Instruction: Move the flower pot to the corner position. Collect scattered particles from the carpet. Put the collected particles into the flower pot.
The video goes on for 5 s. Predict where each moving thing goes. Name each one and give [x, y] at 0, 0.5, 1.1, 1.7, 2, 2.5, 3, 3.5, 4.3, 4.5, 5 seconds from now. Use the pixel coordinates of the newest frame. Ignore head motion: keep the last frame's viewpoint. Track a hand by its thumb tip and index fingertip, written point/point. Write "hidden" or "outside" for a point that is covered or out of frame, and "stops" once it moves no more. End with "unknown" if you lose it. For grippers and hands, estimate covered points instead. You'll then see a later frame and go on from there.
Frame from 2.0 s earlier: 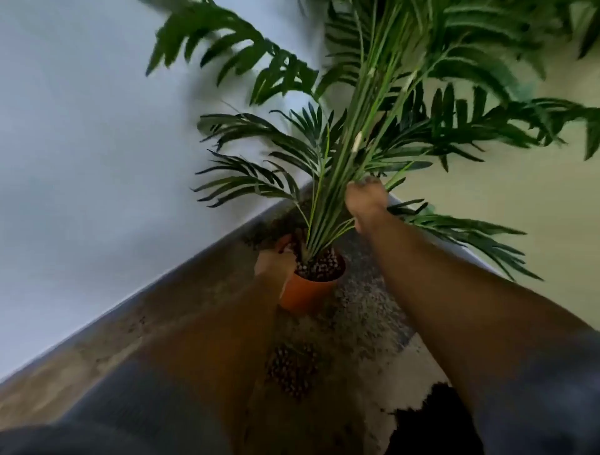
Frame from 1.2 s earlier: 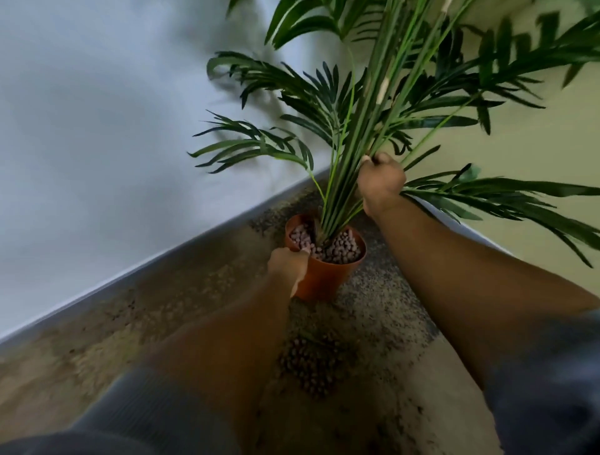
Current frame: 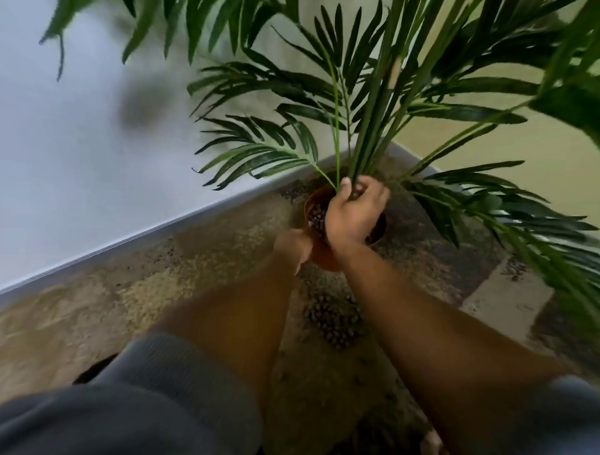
handful of clay pebbles: hidden hidden hidden [262, 287] [270, 286] [295, 285] [309, 252] [331, 221] hidden hidden hidden
left hand: [314, 237]/[311, 238] [271, 256]/[268, 263] [254, 277]/[241, 268] [257, 290]/[260, 279] [260, 291]/[267, 287] [272, 284]/[282, 278] [280, 235]/[293, 233] [307, 208]/[319, 213] [287, 299]/[282, 282] [290, 315]/[282, 291] [283, 327]/[281, 300]
right hand: [350, 180]/[358, 182] [282, 263]/[286, 259] [261, 264]/[263, 255] [271, 285]/[267, 282] [278, 285]/[274, 282] [293, 278]/[296, 276] [314, 240]/[305, 238] [342, 227]/[337, 217] [282, 264]/[285, 247] [280, 272]/[282, 263] [285, 294]/[290, 291]

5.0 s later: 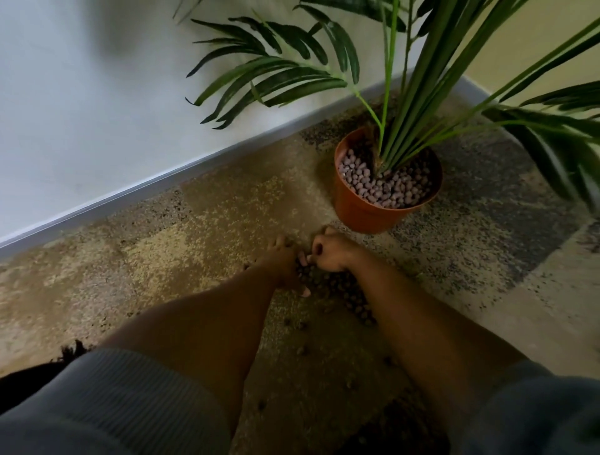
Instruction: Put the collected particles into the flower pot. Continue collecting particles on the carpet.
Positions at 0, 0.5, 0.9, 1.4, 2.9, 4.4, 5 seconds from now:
handful of clay pebbles: hidden [306, 269] [319, 263] [340, 232] hidden hidden hidden
left hand: [305, 296]/[303, 265] [299, 285]/[299, 276] [300, 259]/[309, 258] [297, 210]/[310, 205] [272, 257]/[259, 244] [270, 261]/[278, 264] [287, 247]/[303, 252]
right hand: [307, 258]/[313, 256] [317, 274]/[310, 266] [319, 254]/[319, 250] [341, 216]/[337, 218] [298, 269]/[304, 247] [304, 264]/[304, 252] [298, 240]/[293, 240]

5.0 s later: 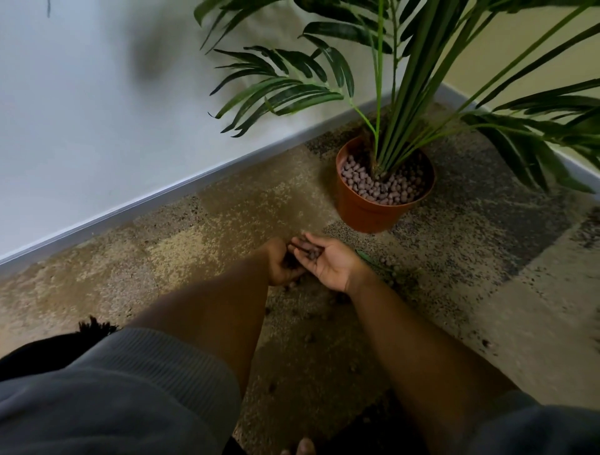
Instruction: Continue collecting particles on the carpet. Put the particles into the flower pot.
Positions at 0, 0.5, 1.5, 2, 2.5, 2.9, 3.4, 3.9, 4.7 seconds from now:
handful of clay pebbles: [307, 252] [362, 188] hidden hidden hidden hidden hidden hidden hidden
handful of clay pebbles: hidden hidden hidden hidden hidden [298, 277] [315, 274] [331, 272] [336, 265]
left hand: [294, 243]/[309, 247] [314, 173]/[330, 163] [296, 177]/[311, 170] [293, 265]/[291, 266] [293, 288]/[294, 276] [302, 282]/[297, 279] [305, 282]/[304, 273] [300, 283]/[296, 279] [303, 262]/[305, 257]
right hand: [304, 236]/[300, 235] [367, 181]/[355, 166] [355, 166]/[347, 157] [316, 272]/[318, 256] [303, 288]/[299, 281] [307, 278]/[298, 270] [311, 270]/[309, 266] [328, 266]/[325, 259] [339, 251]/[326, 250]

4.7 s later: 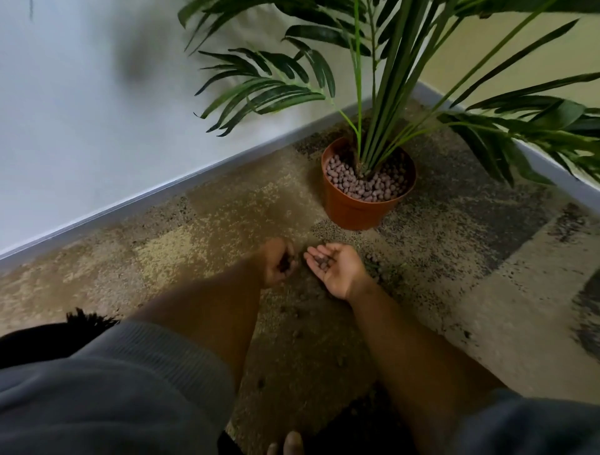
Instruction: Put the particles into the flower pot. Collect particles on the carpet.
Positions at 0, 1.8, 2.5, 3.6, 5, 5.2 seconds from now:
handful of clay pebbles: hidden hidden [307, 268] [275, 294] [321, 240] [340, 208]
left hand: [290, 259]/[291, 254] [302, 248]/[304, 253] [300, 273]/[295, 272] [270, 297]/[269, 291] [312, 226]/[321, 230] [324, 188]/[332, 189]
right hand: [325, 247]/[313, 247] [313, 253]/[316, 250] [307, 279]/[305, 277] [282, 302]/[275, 295] [330, 226]/[328, 227] [357, 194]/[344, 190]

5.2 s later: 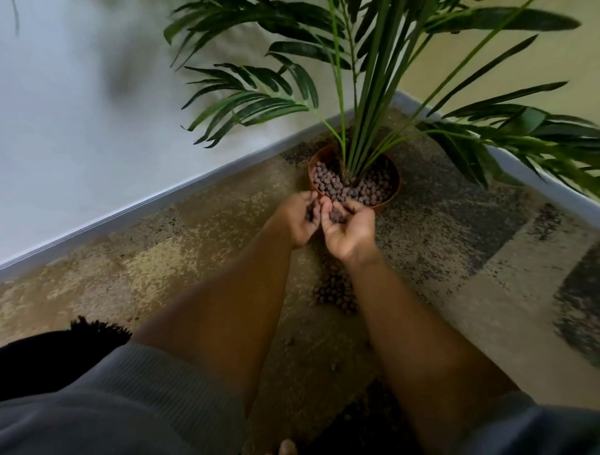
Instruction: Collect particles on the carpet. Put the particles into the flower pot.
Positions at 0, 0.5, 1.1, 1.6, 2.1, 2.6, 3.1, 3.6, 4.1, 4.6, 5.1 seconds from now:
handful of clay pebbles: [327, 214] [353, 187] hidden hidden hidden hidden hidden hidden hidden hidden hidden
handful of clay pebbles: hidden hidden hidden hidden hidden hidden hidden [379, 326] [395, 300] [379, 195] hidden
left hand: [311, 196]/[319, 196] [322, 165]/[333, 163] [309, 190]/[315, 185] [271, 332]/[256, 339] [275, 390]/[277, 382] [341, 430]/[343, 400] [362, 364]/[368, 358] [383, 349]/[372, 339] [370, 320]/[375, 313] [347, 189]/[362, 184] [359, 198]/[371, 201]
right hand: [343, 200]/[330, 197] [375, 179]/[358, 169] [352, 214]/[344, 208] [293, 319]/[294, 310] [295, 354]/[291, 359] [334, 366]/[323, 374] [357, 305]/[351, 303] [379, 325]/[376, 321] [397, 293]/[397, 291] [399, 181]/[385, 177] [421, 209]/[409, 204]

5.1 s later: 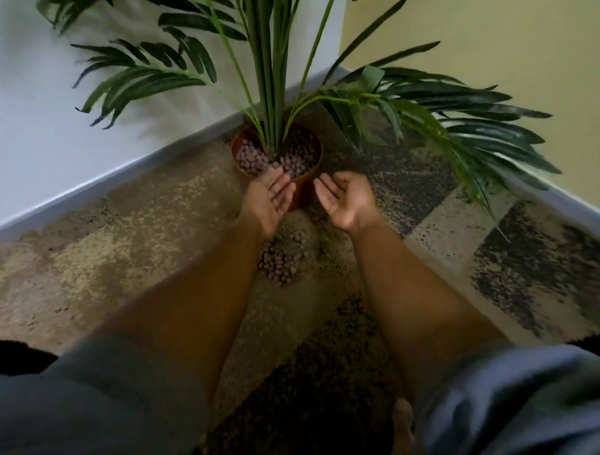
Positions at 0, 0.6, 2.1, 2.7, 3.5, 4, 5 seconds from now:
handful of clay pebbles: hidden hidden [269, 273] [272, 272] [280, 220] [277, 159] hidden
left hand: [273, 171]/[287, 173] [331, 375]/[337, 352] [262, 270]/[258, 262] [258, 281]/[264, 274] [242, 219]/[253, 212] [247, 138]/[264, 132] [274, 256]/[272, 253]
right hand: [335, 177]/[326, 174] [372, 286]/[376, 286] [274, 272]/[274, 262] [282, 267]/[281, 262] [288, 201]/[277, 197] [298, 143]/[288, 146] [267, 274]/[277, 250]

